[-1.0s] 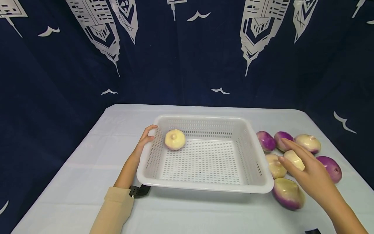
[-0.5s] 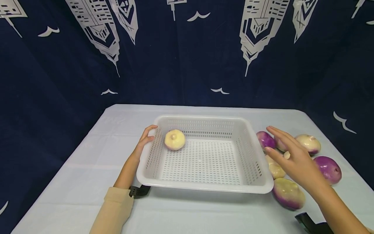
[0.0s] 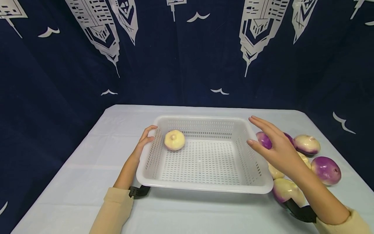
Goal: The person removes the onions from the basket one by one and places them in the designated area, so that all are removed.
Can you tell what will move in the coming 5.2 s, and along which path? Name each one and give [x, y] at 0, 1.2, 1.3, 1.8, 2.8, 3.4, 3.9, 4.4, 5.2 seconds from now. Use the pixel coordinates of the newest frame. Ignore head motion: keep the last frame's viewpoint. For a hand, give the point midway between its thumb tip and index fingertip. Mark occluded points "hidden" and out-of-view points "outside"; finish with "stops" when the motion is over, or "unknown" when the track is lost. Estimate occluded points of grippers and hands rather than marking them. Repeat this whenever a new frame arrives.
right hand: [252, 130] [236, 114] [233, 113] [217, 112] [194, 119] [184, 126] [181, 137] [173, 141] [171, 142]

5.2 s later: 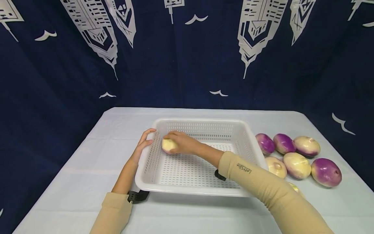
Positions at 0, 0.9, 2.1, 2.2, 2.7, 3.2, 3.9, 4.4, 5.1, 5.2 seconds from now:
cream and purple onion: [172, 144] [173, 142] [204, 123] [209, 123] [237, 125] [276, 135] [319, 168] [322, 188] [316, 193] [318, 193]
right hand: [170, 145] [172, 143] [206, 124] [211, 123] [238, 123] [279, 134] [324, 161] [322, 179] [316, 182] [317, 181]

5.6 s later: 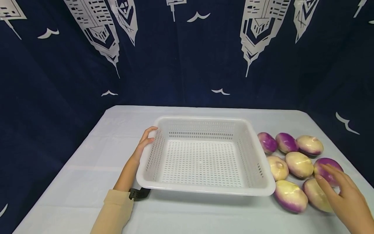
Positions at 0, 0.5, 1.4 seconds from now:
right hand: [325, 169] [302, 140] [269, 119]

